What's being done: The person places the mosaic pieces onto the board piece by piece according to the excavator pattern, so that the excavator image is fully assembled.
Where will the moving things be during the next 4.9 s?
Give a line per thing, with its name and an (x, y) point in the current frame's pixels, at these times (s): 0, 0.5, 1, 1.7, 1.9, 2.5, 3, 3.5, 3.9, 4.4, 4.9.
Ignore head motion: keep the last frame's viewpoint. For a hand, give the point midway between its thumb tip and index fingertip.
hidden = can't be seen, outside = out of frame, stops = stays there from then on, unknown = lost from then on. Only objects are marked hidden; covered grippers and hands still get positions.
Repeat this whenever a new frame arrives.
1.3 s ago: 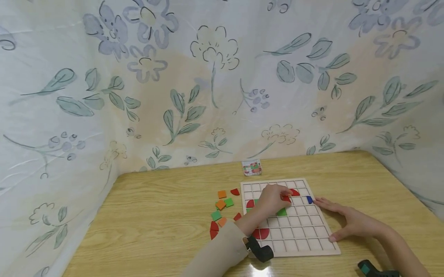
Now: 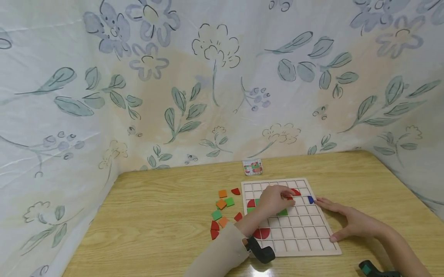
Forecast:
teal-green square tile: (216, 215) (216, 215) (216, 215) (213, 212) (208, 212) (207, 213) (210, 212) (231, 209) (256, 204) (281, 210) (291, 210)
left hand: (297, 200) (270, 197) (227, 205) (219, 210) (214, 211) (210, 211) (212, 211) (234, 209) (259, 206) (286, 212) (295, 213)

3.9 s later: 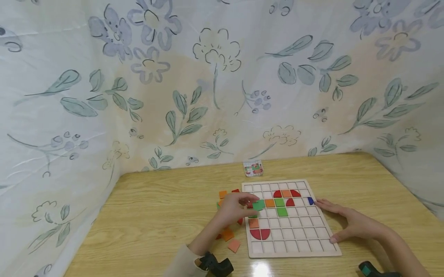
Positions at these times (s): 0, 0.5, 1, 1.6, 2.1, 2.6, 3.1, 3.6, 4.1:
teal-green square tile: (257, 205) (282, 211) (291, 211) stops
left hand: (260, 208) (287, 214) (295, 214) (297, 216) (298, 213) (298, 211) (273, 205) (232, 201) (221, 202)

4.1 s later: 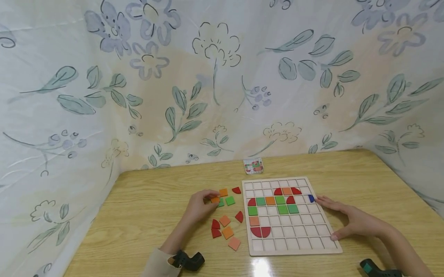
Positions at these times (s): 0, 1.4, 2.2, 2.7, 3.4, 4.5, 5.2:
teal-green square tile: (221, 203) (219, 203) (231, 198) (269, 202) (299, 207) (301, 206) (303, 208)
left hand: (221, 199) (223, 203) (238, 199) (276, 203) (307, 209) (311, 208) (292, 202)

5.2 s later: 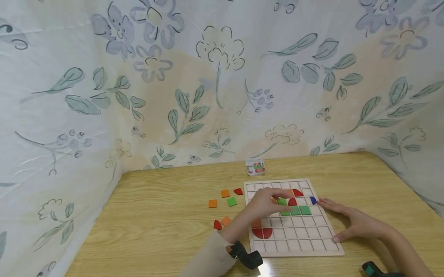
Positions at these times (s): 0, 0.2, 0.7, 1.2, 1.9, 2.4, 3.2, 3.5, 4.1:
light green square tile: (232, 202) (232, 202) (232, 202) (232, 202) (232, 203) (232, 197) (254, 197) (269, 201) (287, 201)
left hand: (294, 204) (279, 201) (242, 198) (237, 202) (237, 203) (236, 197) (260, 199) (275, 201) (293, 202)

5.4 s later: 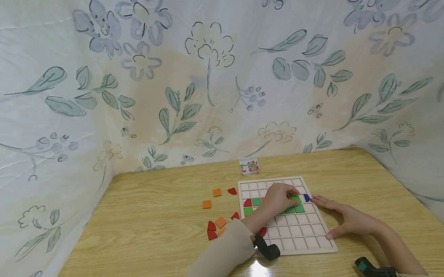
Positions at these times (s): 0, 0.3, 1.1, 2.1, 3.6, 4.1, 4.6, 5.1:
orange square tile: (207, 204) (207, 204) hidden (205, 204) (221, 206) (246, 206) (277, 207) (302, 205)
left hand: (303, 200) (302, 199) (246, 195) (209, 205) (225, 207) (251, 208) (282, 209) (307, 207)

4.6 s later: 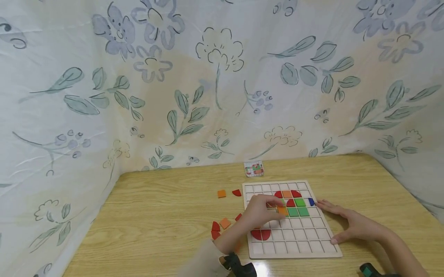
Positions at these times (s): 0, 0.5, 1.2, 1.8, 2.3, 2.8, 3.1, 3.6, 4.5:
orange square tile: (282, 211) (307, 209) (314, 212) stops
left hand: (288, 213) (313, 211) (320, 213) (321, 212) (321, 211) (292, 201) (255, 195) (226, 210) (220, 221)

